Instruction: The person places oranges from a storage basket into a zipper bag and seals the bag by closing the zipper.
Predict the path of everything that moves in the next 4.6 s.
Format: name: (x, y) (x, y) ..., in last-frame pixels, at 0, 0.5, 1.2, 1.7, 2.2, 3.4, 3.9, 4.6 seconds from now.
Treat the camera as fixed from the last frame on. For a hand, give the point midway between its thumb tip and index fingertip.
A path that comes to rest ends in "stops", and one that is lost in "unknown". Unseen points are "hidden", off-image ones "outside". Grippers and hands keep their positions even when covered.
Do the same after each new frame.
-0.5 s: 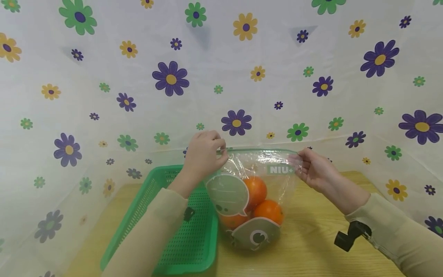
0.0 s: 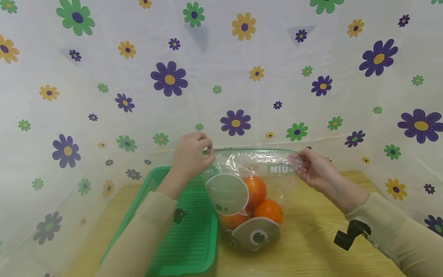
left hand: (205, 150) (200, 150) (196, 150) (196, 149) (196, 147) (191, 145) (192, 154) (208, 175)
right hand: (284, 152) (283, 151) (282, 151) (282, 150) (280, 151) (266, 172) (263, 179) (264, 178)

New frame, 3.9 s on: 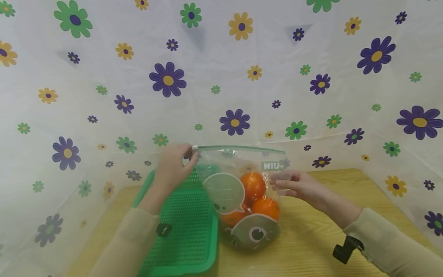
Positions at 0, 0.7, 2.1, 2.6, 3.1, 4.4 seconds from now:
clear zipper bag of oranges with green cartoon print: (244, 198) (246, 199) (256, 214) (256, 213) (257, 213) (259, 207)
left hand: (192, 154) (207, 175) (218, 184) (215, 182) (223, 187) (232, 201)
right hand: (263, 178) (264, 177) (270, 181) (270, 180) (268, 190) (266, 190)

